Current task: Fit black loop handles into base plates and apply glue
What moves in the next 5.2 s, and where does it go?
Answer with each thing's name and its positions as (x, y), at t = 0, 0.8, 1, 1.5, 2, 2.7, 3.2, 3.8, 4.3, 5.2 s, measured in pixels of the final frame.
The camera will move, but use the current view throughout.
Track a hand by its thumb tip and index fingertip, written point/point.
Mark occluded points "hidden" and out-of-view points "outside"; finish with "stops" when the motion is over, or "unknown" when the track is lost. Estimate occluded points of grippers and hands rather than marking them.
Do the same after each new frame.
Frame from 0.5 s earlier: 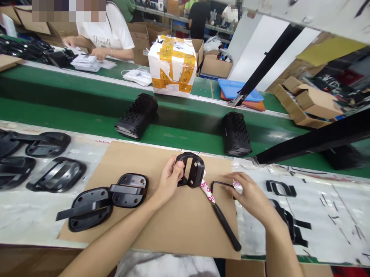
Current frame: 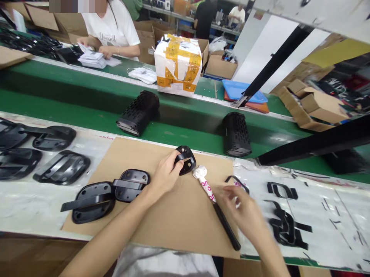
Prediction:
black base plate with loop handle: (185, 160) (191, 168) (190, 170) (190, 169) (191, 170) (193, 169) (182, 173) (186, 167) (190, 168) (190, 170)
hammer with white-taped head and black grip: (216, 205) (211, 206) (206, 207) (200, 205) (205, 208) (208, 204) (228, 201) (213, 198) (210, 202) (205, 210)
left hand: (182, 160)/(184, 162) (186, 159)/(182, 169) (186, 159)/(183, 170) (186, 159)/(183, 170) (188, 159)/(186, 170) (188, 159)/(186, 170) (174, 148)/(168, 166) (180, 153)/(173, 166) (185, 157)/(181, 170) (186, 159)/(183, 172)
right hand: (223, 193)/(222, 190) (207, 194)/(201, 192) (205, 196)/(200, 197) (204, 195)/(200, 200) (204, 194)/(201, 199) (204, 193)/(201, 201) (215, 197)/(221, 194) (210, 192)/(207, 185) unknown

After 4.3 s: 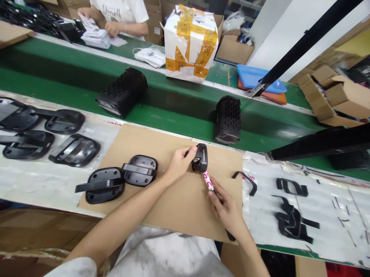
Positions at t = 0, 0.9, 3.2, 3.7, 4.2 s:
black base plate with loop handle: (201, 158) (200, 160) (200, 157) (199, 158) (181, 165)
hammer with white-taped head and black grip: (220, 193) (215, 200) (223, 190) (225, 189) (220, 186)
left hand: (195, 147)/(191, 160) (196, 149)/(192, 161) (202, 153)/(193, 163) (198, 151)/(189, 162) (174, 131)/(163, 154)

